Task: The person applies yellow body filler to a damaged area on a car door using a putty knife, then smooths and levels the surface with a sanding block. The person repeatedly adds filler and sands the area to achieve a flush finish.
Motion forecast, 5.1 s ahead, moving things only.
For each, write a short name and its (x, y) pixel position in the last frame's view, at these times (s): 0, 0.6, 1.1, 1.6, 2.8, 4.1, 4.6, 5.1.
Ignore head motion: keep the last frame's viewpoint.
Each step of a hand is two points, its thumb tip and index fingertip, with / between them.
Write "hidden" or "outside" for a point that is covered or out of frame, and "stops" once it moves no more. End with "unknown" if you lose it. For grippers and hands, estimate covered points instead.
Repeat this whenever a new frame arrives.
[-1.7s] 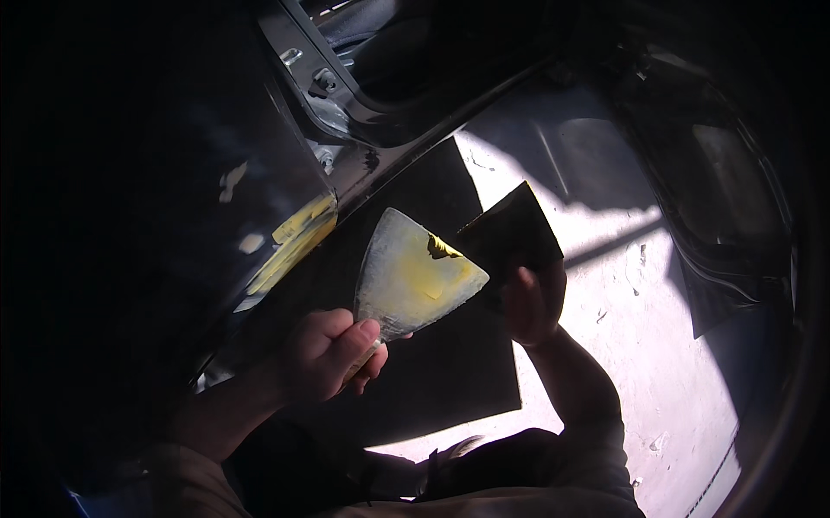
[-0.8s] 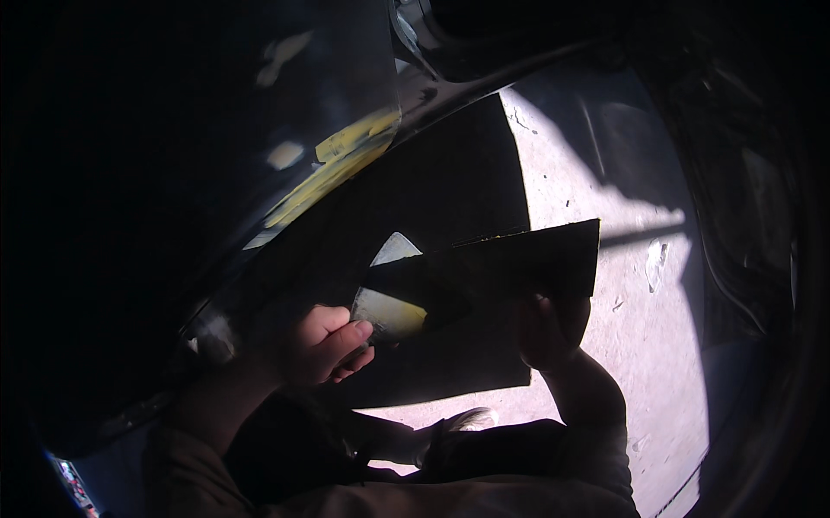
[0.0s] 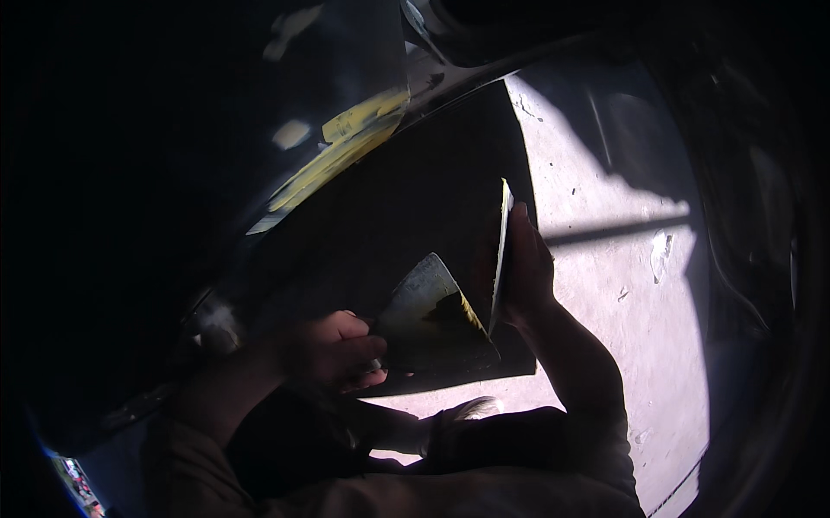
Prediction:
putty knife with yellow filler: (428, 317) (428, 352) (374, 252) (367, 250) (308, 271) (223, 418) (231, 414) (238, 419)
flat rectangular metal spreader: (501, 256) (393, 262) (480, 281) (489, 242) (422, 284) (361, 157) (358, 155) (336, 176)
left hand: (382, 342)/(376, 369) (330, 300)/(363, 330) (347, 305)/(353, 351) (349, 312)/(356, 323) (322, 338)/(318, 354) (257, 423)/(254, 436) (256, 423)/(254, 437) (259, 425)/(260, 440)
right hand: (485, 219)/(466, 239) (424, 278)/(404, 298) (483, 296)/(479, 256) (484, 243)/(483, 227) (436, 295)/(419, 262) (332, 190)/(311, 182) (333, 181)/(308, 179) (315, 208)/(292, 206)

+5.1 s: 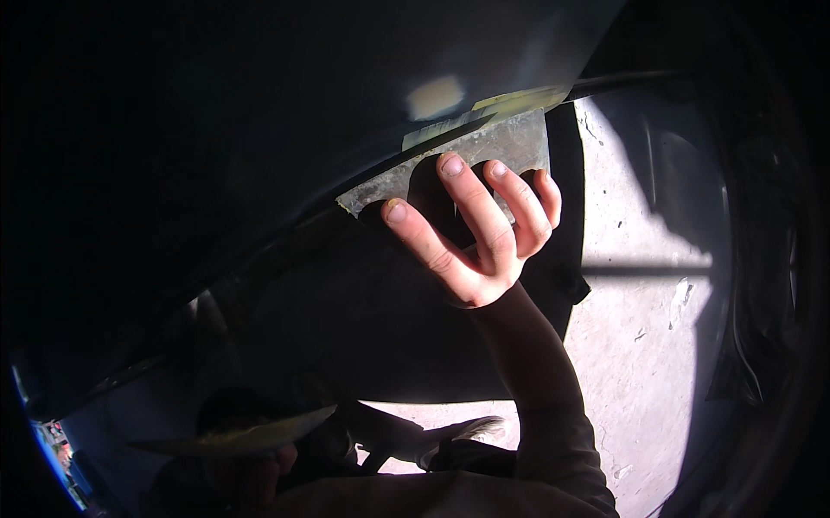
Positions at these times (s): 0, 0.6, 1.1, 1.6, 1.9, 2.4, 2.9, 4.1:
putty knife with yellow filler: (246, 436) (239, 443) (236, 451) (233, 443) (242, 443) (236, 444) (318, 411) (236, 404)
flat rectangular metal spreader: (451, 175) (435, 176) (420, 194) (404, 191) (405, 212) (396, 197) (517, 364) (551, 123)
left hand: (272, 446)/(271, 461) (265, 446)/(267, 465) (252, 449)/(256, 471) (250, 446)/(258, 464) (293, 437)/(306, 449) (268, 440)/(283, 451) (298, 441)/(316, 437) (277, 452)/(239, 432)
right hand: (403, 208)/(385, 205) (385, 201)/(369, 197) (366, 226)/(351, 226) (351, 218)/(342, 212) (347, 242)/(332, 242) (350, 216)/(327, 222) (478, 390)/(476, 355) (529, 154)/(565, 96)

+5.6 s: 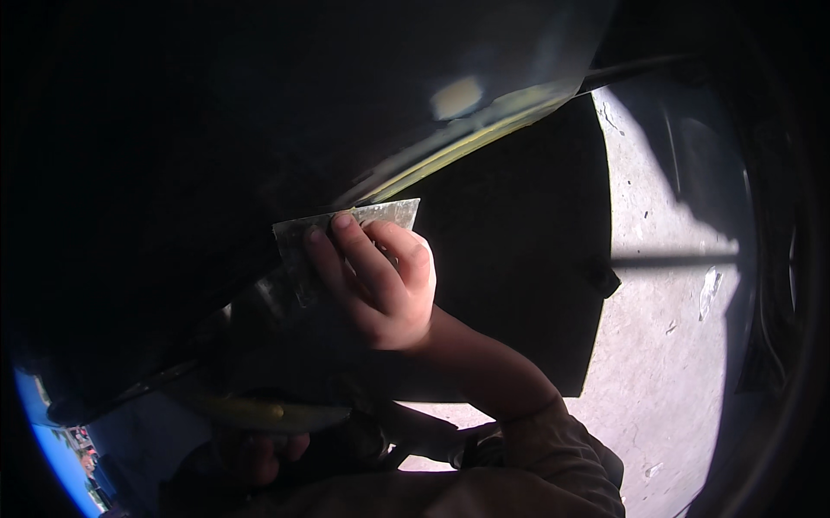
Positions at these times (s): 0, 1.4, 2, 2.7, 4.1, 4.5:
putty knife with yellow filler: (268, 414) (252, 405) (228, 404) (236, 420) (413, 368) (263, 409)
flat rectangular metal spreader: (344, 246) (562, 132) (472, 157) (376, 219) hidden (551, 178)
left hand: (304, 452)/(257, 431) (304, 433)/(265, 421) (228, 443)/(260, 431) (228, 428)/(260, 426) (362, 420)/(358, 438) (288, 440)/(267, 423)
right hand: (341, 251)/(316, 229) (541, 161)/(572, 109) (451, 188)/(498, 123) (347, 245)/(367, 191) (462, 352)/(431, 341) (552, 190)/(565, 165)

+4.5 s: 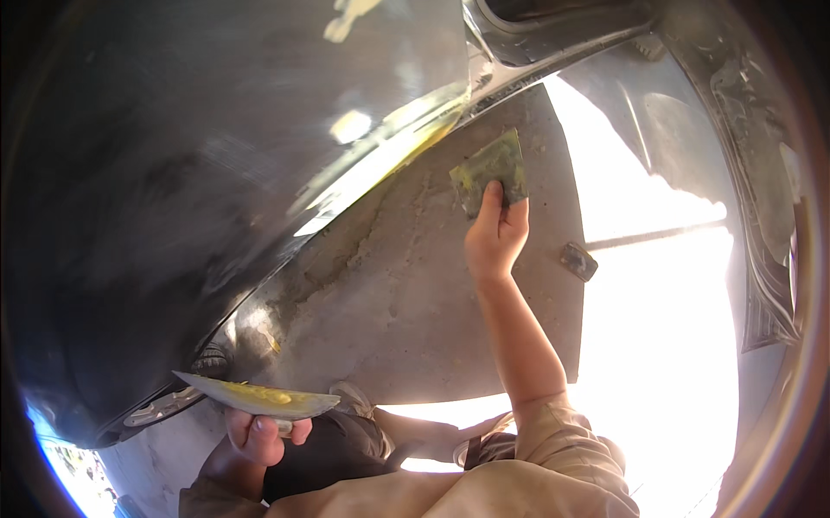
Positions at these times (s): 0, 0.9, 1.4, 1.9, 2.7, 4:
putty knife with yellow filler: (259, 399) (198, 436) (166, 436) (175, 371) (195, 377) (182, 388)
flat rectangular metal spreader: (489, 175) (364, 192) (313, 239) (337, 390) (449, 169) (308, 237)
left hand: (283, 428)/(262, 409) (228, 446)/(248, 431) (231, 452)/(239, 447) (222, 408)/(243, 407) (215, 406)/(251, 398) (208, 409)/(236, 402)
right hand: (491, 186)/(500, 161) (352, 221)/(360, 177) (311, 265)/(304, 231) (368, 359)/(341, 322) (438, 173)/(455, 145) (303, 266)/(306, 234)

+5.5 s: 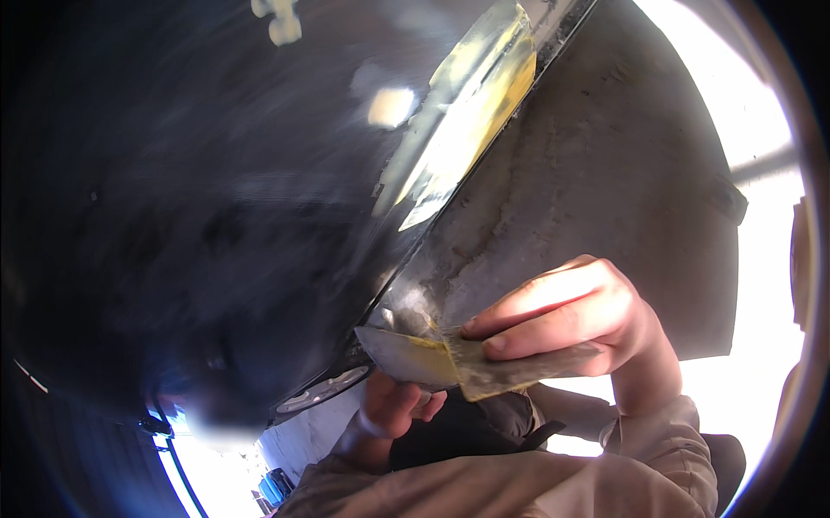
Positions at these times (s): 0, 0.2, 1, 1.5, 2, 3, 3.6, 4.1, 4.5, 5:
putty knife with yellow filler: (409, 359) (412, 367) (425, 372) (337, 336) (339, 335) (347, 338) (346, 335) (295, 351) (281, 351) (290, 347)
flat rectangular metal spreader: (516, 363) (503, 288) (509, 226) (458, 295) (447, 339) (427, 302) (528, 227) (572, 146) (540, 144) (520, 140)
left hand: (408, 392)/(441, 362) (394, 402)/(433, 382) (397, 394)/(437, 383) (337, 364)/(382, 374) (338, 374)/(393, 369) (430, 368)/(436, 364) (400, 373)/(396, 358) (344, 385)/(324, 349) (331, 384)/(294, 342) (341, 384)/(313, 343)
right hand: (525, 337)/(494, 327) (517, 281)/(503, 283) (517, 263)/(500, 235) (494, 315)/(471, 283) (481, 340)/(461, 321) (460, 359)/(412, 317) (533, 249)/(517, 216) (573, 143)/(567, 127) (547, 133)/(536, 124) (531, 132)/(517, 119)

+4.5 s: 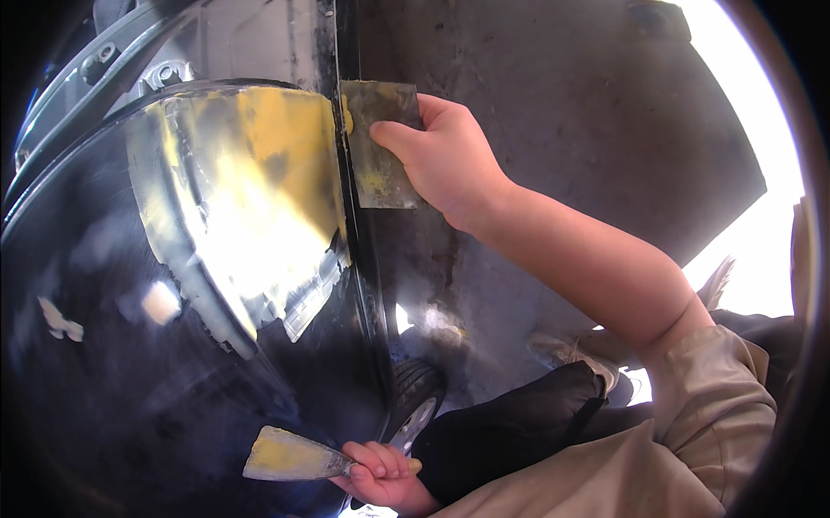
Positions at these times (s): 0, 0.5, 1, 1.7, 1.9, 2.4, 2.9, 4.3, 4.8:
flat rectangular metal spreader: (381, 144) (367, 152) (362, 134) (331, 97) (282, 105) (351, 113) (350, 120) (259, 127) (249, 160)
left hand: (344, 467)/(306, 442) (349, 466)/(313, 441) (343, 463)/(348, 454) (351, 461)/(314, 432) (355, 458)/(309, 427) (359, 461)/(308, 431) (360, 461)/(320, 439) unknown
right hand: (375, 129)/(365, 126) (367, 139)/(353, 135) (363, 117)/(351, 115) (338, 115)/(327, 93) (322, 118)/(279, 77) (350, 100)/(339, 102) (352, 104)/(343, 110) (300, 151)/(250, 106) (294, 171)/(238, 136)

